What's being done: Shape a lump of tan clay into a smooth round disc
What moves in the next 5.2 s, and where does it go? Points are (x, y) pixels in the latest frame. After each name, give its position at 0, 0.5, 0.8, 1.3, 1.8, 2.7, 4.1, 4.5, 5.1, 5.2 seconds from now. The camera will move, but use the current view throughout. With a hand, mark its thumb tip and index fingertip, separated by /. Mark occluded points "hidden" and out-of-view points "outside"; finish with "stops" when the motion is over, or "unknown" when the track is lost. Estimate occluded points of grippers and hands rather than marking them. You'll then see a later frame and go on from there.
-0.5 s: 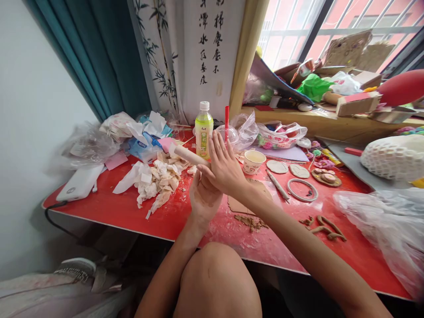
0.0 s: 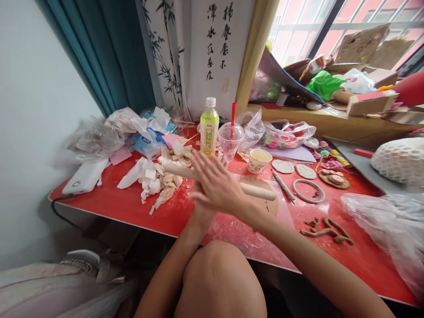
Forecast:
wooden rolling pin: (219, 181) (249, 167) (244, 196) (248, 157) (230, 174) (278, 187) (250, 180) (252, 172) (248, 174) (254, 168)
round tan clay disc: (212, 178) (213, 175) (214, 176) (213, 172) hidden hidden hidden (231, 173) stops
right hand: (188, 190)/(192, 155) (249, 126)/(236, 141) (237, 153)/(228, 167) (239, 127)/(229, 148) (198, 179)/(201, 146) (261, 133)/(252, 150) (222, 174)/(225, 148) (222, 161)/(234, 132) (227, 150)/(232, 156) (242, 137)/(239, 147)

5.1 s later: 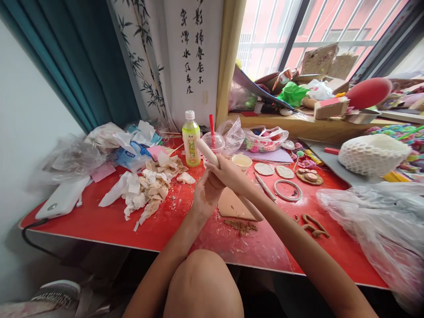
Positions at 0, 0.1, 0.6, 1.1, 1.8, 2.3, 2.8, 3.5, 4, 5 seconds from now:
wooden rolling pin: (230, 180) (234, 174) (242, 211) (240, 203) (236, 156) (230, 173) (232, 189) (223, 179) (219, 174) (216, 180)
round tan clay disc: (215, 179) (215, 177) (233, 180) (227, 178) (214, 173) (203, 181) (202, 181) (201, 180) hidden hidden
left hand: (210, 168)/(219, 164) (211, 170)/(214, 167) (245, 186)/(241, 167) (232, 178)/(228, 174) (203, 170)/(212, 164) (199, 171)/(205, 163) (203, 170)/(215, 163) (194, 169)/(199, 158) (194, 166)/(205, 158) (207, 170)/(211, 168)
right hand: (208, 159)/(214, 164) (220, 146)/(220, 155) (243, 170)/(238, 172) (234, 172)/(231, 168) (220, 149)/(217, 129) (195, 179)/(199, 147) (198, 188)/(199, 155) (192, 169)/(196, 139) (196, 175)/(194, 145) (198, 165)/(200, 150)

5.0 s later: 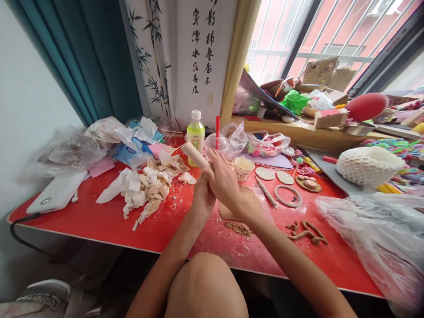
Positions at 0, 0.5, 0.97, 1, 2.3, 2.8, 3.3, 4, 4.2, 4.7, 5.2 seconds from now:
wooden rolling pin: (222, 182) (245, 159) (234, 184) (234, 185) (256, 175) (252, 205) (318, 201) (293, 193) (292, 192) (296, 190) (296, 190)
round tan clay disc: hidden (214, 178) (219, 174) (219, 173) (217, 178) (222, 181) (226, 187) (223, 186) (225, 186) (236, 185) (242, 185)
left hand: (212, 171)/(216, 169) (216, 174)/(216, 172) (203, 169)/(215, 165) (202, 169)/(216, 165) (216, 169)/(218, 168) (225, 175)/(223, 174) (226, 177)/(225, 179) (225, 181)/(225, 179) (227, 180)/(225, 178) (239, 182)/(236, 179) (242, 182)/(237, 182)
right hand: (205, 165)/(207, 151) (228, 153)/(219, 131) (214, 195)/(206, 173) (214, 196)/(206, 171) (248, 142)/(241, 150) (240, 170)/(234, 175) (285, 171)/(286, 172) (271, 177)/(271, 172) (272, 174)/(272, 167) (236, 186)/(233, 184) (246, 186)/(242, 180)

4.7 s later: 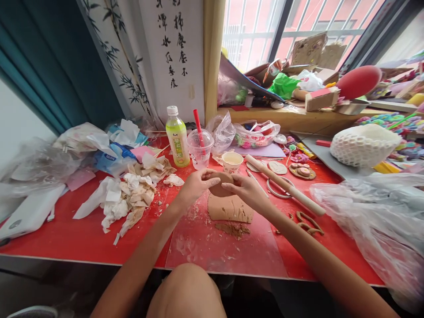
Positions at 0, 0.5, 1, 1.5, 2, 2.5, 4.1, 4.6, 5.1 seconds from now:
wooden rolling pin: (282, 183) (282, 183) (282, 183) (282, 183) (282, 183) (282, 183) (286, 185) (248, 200) (211, 215)
round tan clay disc: (221, 184) (227, 183) (230, 184) (230, 187) (221, 188) (223, 195) (210, 198) (198, 224) (202, 228)
left hand: (223, 181)/(220, 177) (225, 180)/(222, 180) (224, 177)/(225, 182) (225, 181)/(227, 175) (220, 175)/(223, 177) (225, 182)/(226, 183) (214, 190)/(215, 189) (200, 219)/(204, 214) (185, 210)/(192, 183)
right hand: (220, 185)/(219, 183) (230, 184)/(227, 177) (234, 180)/(225, 175) (231, 184)/(225, 186) (221, 190)/(222, 202) (225, 187)/(221, 197) (265, 176)/(267, 172) unknown

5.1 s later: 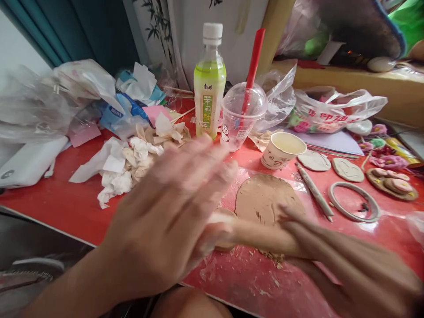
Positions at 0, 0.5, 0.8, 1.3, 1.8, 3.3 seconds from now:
wooden rolling pin: (255, 235) (227, 217) (241, 233) (236, 227) (237, 224) (239, 235)
left hand: (214, 223)/(238, 178) (214, 225)/(215, 186) (211, 240)/(213, 198) (209, 234)/(214, 196) (198, 240)/(198, 197) (192, 238)/(203, 200)
right hand: (290, 257)/(278, 224) (243, 252)/(246, 188) (244, 270)/(240, 205) (243, 269)/(235, 205) (235, 270)/(223, 210) (246, 280)/(228, 234)

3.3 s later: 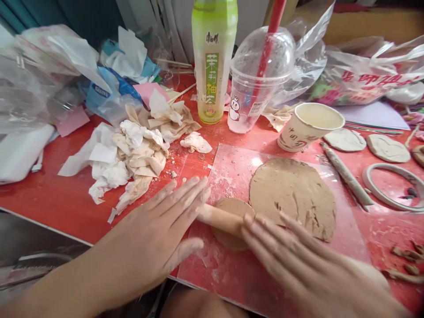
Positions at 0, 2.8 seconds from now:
wooden rolling pin: (262, 236) (275, 237)
left hand: (200, 235)/(211, 192) (229, 228)/(225, 179)
right hand: (269, 285)/(244, 231) (309, 262)/(279, 229)

